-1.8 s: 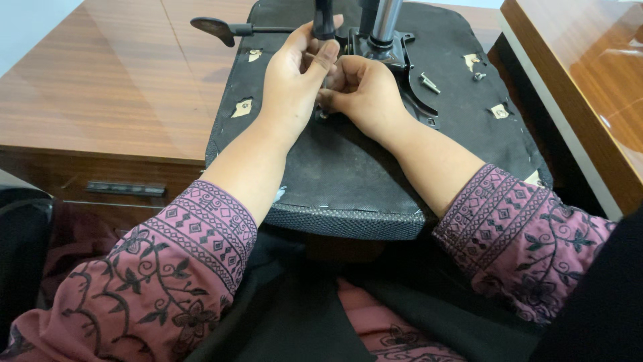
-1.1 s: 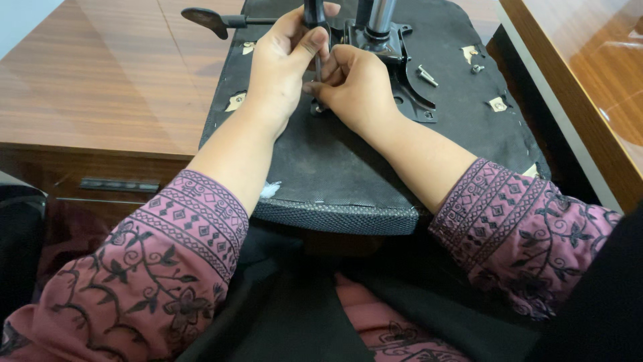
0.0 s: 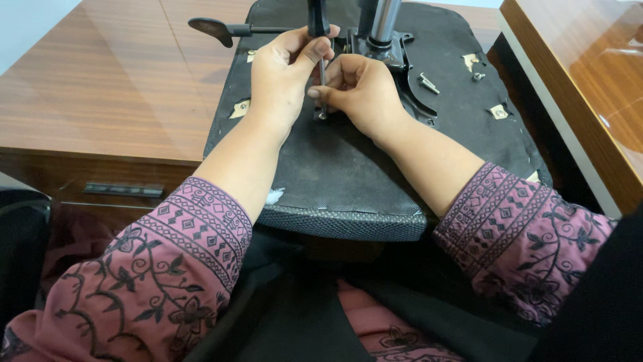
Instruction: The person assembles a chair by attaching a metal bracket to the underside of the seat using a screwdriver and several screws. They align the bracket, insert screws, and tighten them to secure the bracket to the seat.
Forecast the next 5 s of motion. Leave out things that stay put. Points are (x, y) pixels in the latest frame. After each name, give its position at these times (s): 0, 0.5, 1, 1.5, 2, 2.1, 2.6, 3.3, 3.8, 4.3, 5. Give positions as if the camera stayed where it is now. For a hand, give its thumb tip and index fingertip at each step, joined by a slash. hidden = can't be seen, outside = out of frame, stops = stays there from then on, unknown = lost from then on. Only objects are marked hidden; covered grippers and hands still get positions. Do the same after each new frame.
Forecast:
black-handled screwdriver: (320, 38) (324, 38) (329, 34) (351, 42) (434, 57) (455, 54) (483, 59) (475, 30) (486, 23) (463, 28) (491, 17)
metal screw: hidden hidden hidden (270, 63) (270, 63) (270, 63) (330, 83) (414, 111) (419, 105) (417, 106) (415, 108)
left hand: (326, 42)/(331, 30) (333, 45)/(327, 30) (330, 39)/(337, 39) (345, 64)/(346, 44) (394, 81)/(400, 66) (379, 62)/(384, 48) (295, 77)/(294, 74) (423, 97)/(419, 90) (419, 105)/(422, 96) (422, 108)/(421, 102) (416, 99)/(411, 92)
right hand: (313, 93)/(323, 89) (312, 89)/(317, 84) (313, 85)/(322, 81) (335, 93)/(334, 92) (399, 99)/(396, 87) (417, 93)/(417, 83) (426, 84)/(430, 84) (436, 68)/(438, 68) (445, 60)/(451, 56) (434, 69)/(436, 69) (446, 52)/(450, 32)

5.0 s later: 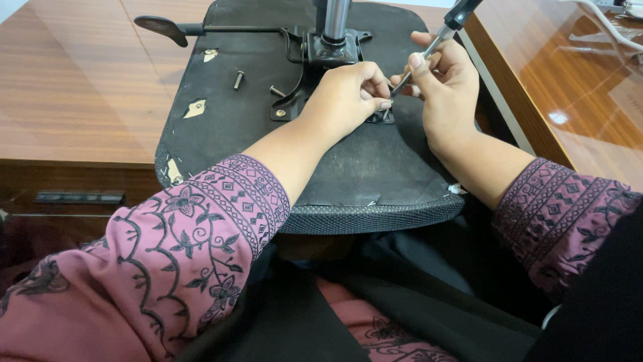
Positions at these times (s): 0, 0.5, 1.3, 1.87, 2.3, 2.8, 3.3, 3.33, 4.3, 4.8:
black-handled screwdriver: (451, 24) (447, 24) (442, 21) (433, 16) (433, 15) (432, 15) (429, 16) (428, 16) (424, 16) (420, 15)
left hand: (387, 102)/(382, 95) (391, 106)/(383, 97) (398, 104)/(385, 96) (367, 60)/(359, 56) (326, 51)/(294, 20) outside (376, 39)/outside (372, 44)/outside (308, 56)/(308, 46) (378, 47)/(374, 31)
right hand: (413, 57)/(415, 38) (416, 58)/(418, 27) (411, 58)/(407, 47) (409, 56)/(401, 45) (408, 55)/(402, 46) (407, 54)/(402, 44) (406, 56)/(400, 45) (406, 56)/(400, 45) stops

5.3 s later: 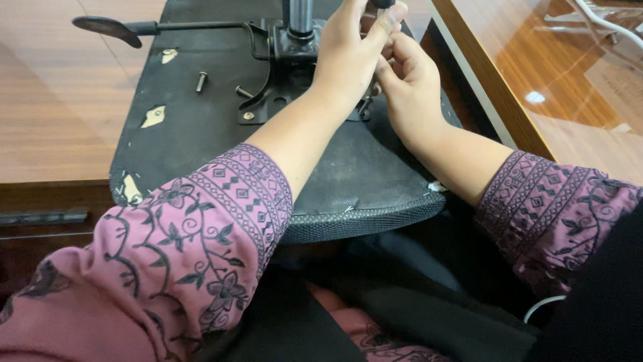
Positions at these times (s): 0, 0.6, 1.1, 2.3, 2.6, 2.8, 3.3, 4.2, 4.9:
black-handled screwdriver: (382, 12) (380, 15) (381, 20) (377, 19) (376, 16) (370, 10) (372, 8) (372, 10) (396, 15)
left hand: (398, 18)/(387, 8) (385, 17)/(386, 13) (387, 20)/(390, 12) (391, 31)/(383, 19) (382, 42)/(385, 25) (378, 47)/(377, 11) (372, 58)/(372, 9) (374, 65)/(381, 46) (381, 97)/(379, 87)
right hand: (371, 54)/(366, 53) (369, 58)/(359, 62) (371, 102)/(369, 100) (371, 90)/(362, 84) (370, 93)/(362, 84) (369, 92)/(364, 85) (369, 89)/(371, 89) (386, 72)/(388, 45) (386, 45)/(388, 31)

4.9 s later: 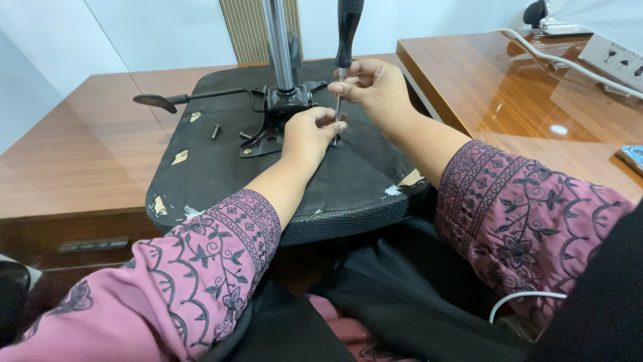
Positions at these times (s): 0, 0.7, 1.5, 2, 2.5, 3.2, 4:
black-handled screwdriver: (344, 65) (343, 80) (371, 72) (369, 76) (327, 71) (322, 85) (335, 79)
left hand: (344, 126)/(342, 119) (344, 127)/(342, 123) (343, 131)/(337, 121) (345, 132)/(336, 123) (347, 134)/(332, 131) (348, 136)/(337, 129) (304, 110)/(302, 104)
right hand: (337, 86)/(338, 77) (338, 97)/(348, 90) (362, 85)/(365, 86) (357, 75)/(359, 73) (317, 81)/(318, 76) (318, 91)/(313, 85) (325, 84)/(328, 84)

